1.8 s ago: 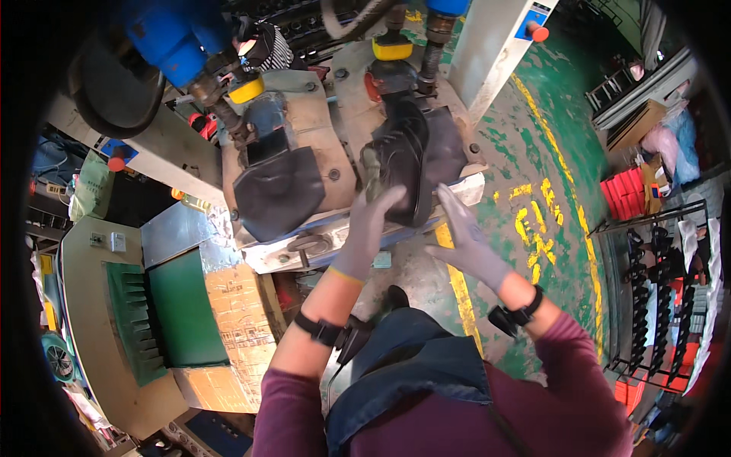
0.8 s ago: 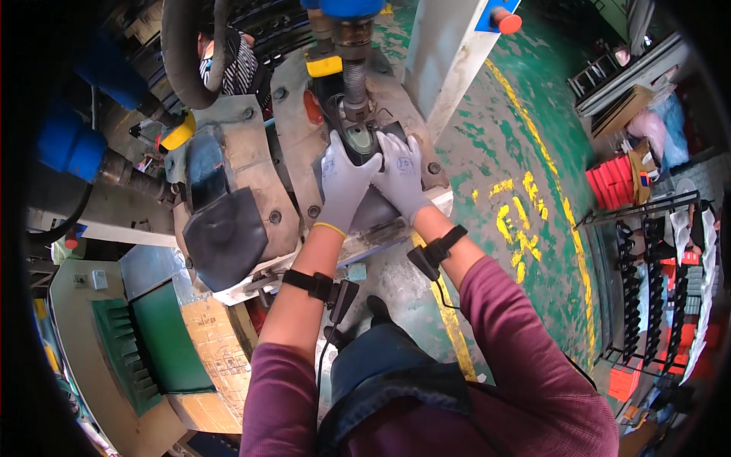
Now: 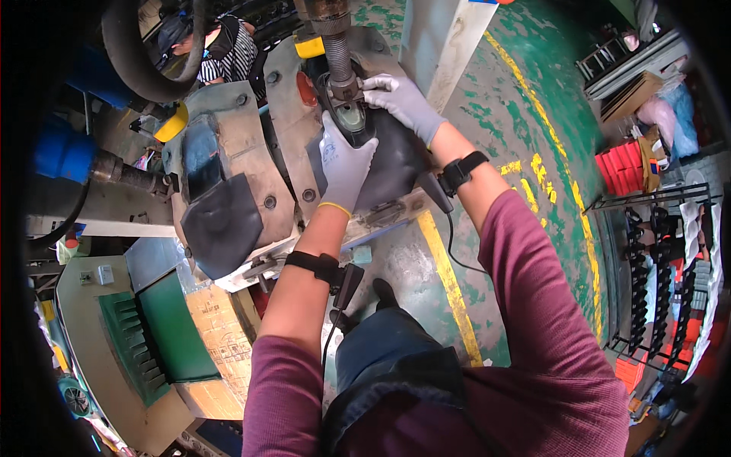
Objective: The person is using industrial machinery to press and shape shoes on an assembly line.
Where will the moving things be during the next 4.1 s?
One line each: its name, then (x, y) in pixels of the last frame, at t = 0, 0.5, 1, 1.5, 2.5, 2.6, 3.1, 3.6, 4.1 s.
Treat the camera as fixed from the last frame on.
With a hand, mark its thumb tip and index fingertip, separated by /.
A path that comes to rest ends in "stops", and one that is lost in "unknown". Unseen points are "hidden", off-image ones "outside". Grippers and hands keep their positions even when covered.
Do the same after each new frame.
black leather shoe on a last: (344, 109) (339, 116) (343, 112) (338, 99) (323, 103) stops
left hand: (371, 143)/(323, 114) (372, 146)/(326, 118) (373, 143)/(323, 124) (371, 164)/(323, 134) (369, 425)/(373, 426) (365, 426)/(368, 426) (318, 409)/(319, 406) (270, 403)/(269, 397) (203, 386)/(199, 382)
right hand: (358, 102)/(354, 88) (350, 72)/(349, 67) (355, 85)/(353, 80) (371, 79)/(374, 65) (454, 341)/(458, 340) (453, 344)/(455, 342) (427, 331)/(435, 325) (278, 346)/(280, 342) (233, 346)/(223, 329)

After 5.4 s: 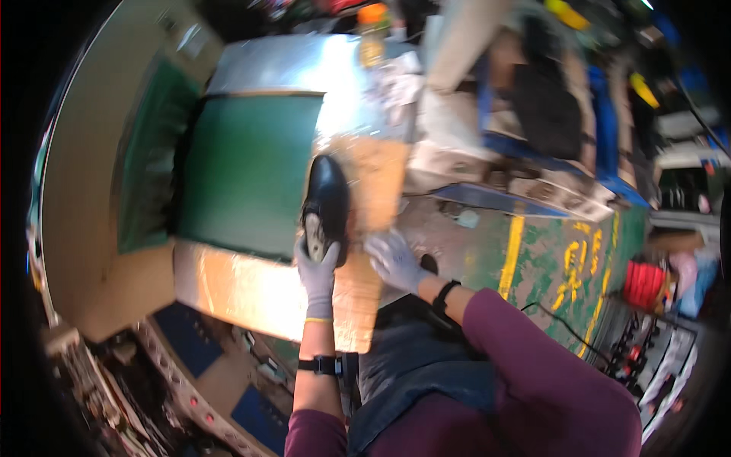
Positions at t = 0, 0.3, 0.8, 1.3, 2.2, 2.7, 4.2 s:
black leather shoe on a last: (624, 113) (624, 113) (624, 113) (622, 113) (610, 245) outside hidden
black leather shoe on a last: (326, 209) (328, 226) (328, 221) (328, 221) (328, 221) (328, 221) (320, 240)
left hand: (332, 248)/(303, 238) (326, 267)/(290, 253) (324, 314)/(312, 299) (506, 247)/(496, 230) (605, 269)/(591, 231) outside (314, 265)/(300, 236)
right hand: (374, 262)/(371, 247) (501, 288)/(499, 285) (623, 172)/(642, 167) (607, 135)/(622, 138) (573, 272)/(576, 252) (534, 253)/(528, 244) (559, 344)/(557, 343)

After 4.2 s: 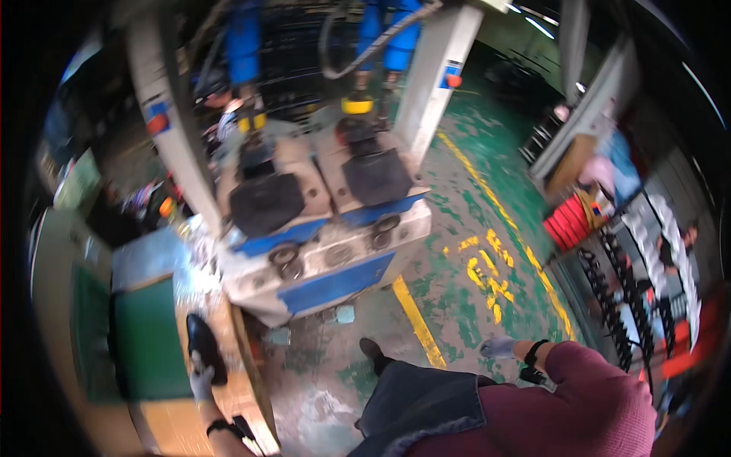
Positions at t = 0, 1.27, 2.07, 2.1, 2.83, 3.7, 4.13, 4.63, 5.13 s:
black leather shoe on a last: (206, 348) (379, 144) (387, 134) (384, 134) (371, 146) (383, 129) (383, 129) (378, 126) (377, 122)
left hand: (211, 369)/(197, 351) (392, 169)/(372, 165) (381, 144)/(366, 125) (385, 143)/(373, 122) (359, 115)/(353, 121) (394, 157)/(365, 140) (394, 156)/(363, 140) (387, 157)/(358, 140) (329, 374)/(327, 372)
right hand: (483, 353)/(485, 353) (381, 189)/(395, 159) (377, 168)/(394, 143) (379, 169)/(397, 143) unknown

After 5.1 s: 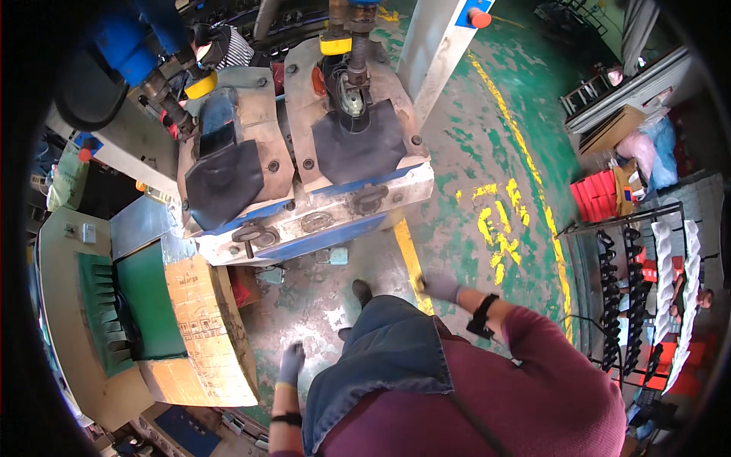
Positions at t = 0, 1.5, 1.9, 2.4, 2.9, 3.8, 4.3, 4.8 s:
black leather shoe on a last: hidden (134, 319) (134, 319) (134, 319) (146, 324) (202, 150) (217, 170) (220, 168)
left hand: (305, 346)/(304, 342) (255, 371)/(254, 364) (213, 376)/(211, 370) (148, 339)/(144, 344) (138, 350)/(141, 347) (225, 168)/(219, 170) (213, 149)/(211, 142) (206, 154)/(208, 143)
right hand: (420, 291)/(424, 285) (370, 309)/(379, 304) (234, 329)/(230, 321) (208, 326)/(200, 305) (195, 335)/(188, 315) (220, 216)/(227, 171) (228, 205)/(238, 160) (223, 207)/(239, 161)

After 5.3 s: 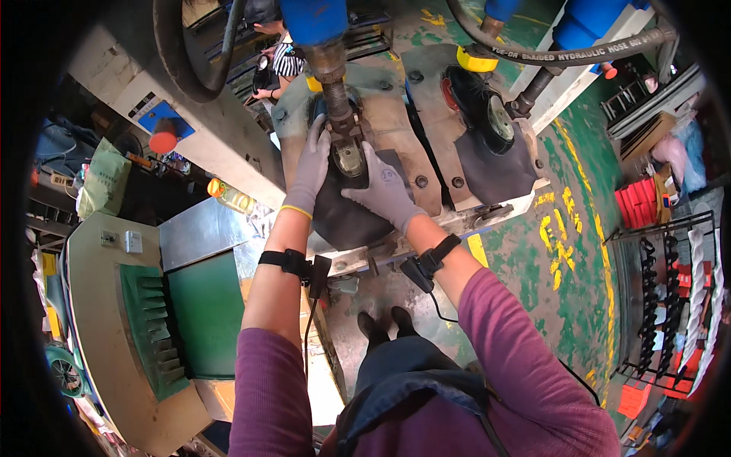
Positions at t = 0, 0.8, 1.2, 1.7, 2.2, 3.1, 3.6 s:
black leather shoe on a last: (482, 109) (482, 109) (482, 109) (482, 109) (480, 110) (496, 203) outside
left hand: (327, 136)/(322, 118) (284, 306)/(267, 296) (329, 396)/(315, 389) (328, 394)/(317, 387) (321, 368)/(314, 360) (512, 231)/(463, 202) (432, 455)/(413, 449)
right hand: (345, 192)/(367, 140) (413, 312)/(406, 300) (479, 365)/(480, 363) (451, 297)/(457, 289) (481, 141)/(508, 123) (503, 268)/(507, 244) (465, 302)/(450, 281)

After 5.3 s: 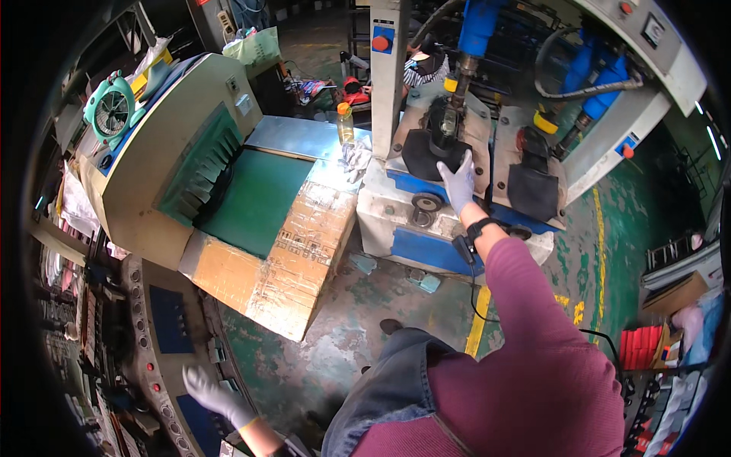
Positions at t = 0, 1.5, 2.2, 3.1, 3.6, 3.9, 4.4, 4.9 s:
black leather shoe on a last: (442, 128) (287, 340) outside hidden hidden hidden hidden hidden
black leather shoe on a last: hidden (218, 193) (218, 193) (218, 193) (218, 193) (235, 181) (251, 199) (461, 195)
left hand: (192, 374)/(184, 369) (279, 357)/(284, 348) outside outside (224, 219)/(212, 219) (230, 194)/(219, 192) (238, 210)/(245, 207) (445, 213)/(450, 200)
right hand: (440, 165)/(467, 150) (335, 334)/(293, 314) (343, 358)/(324, 349) (358, 277)/(357, 267) (322, 265)/(329, 233) (325, 268)/(335, 234) (325, 259)/(331, 241) (457, 304)/(456, 288)

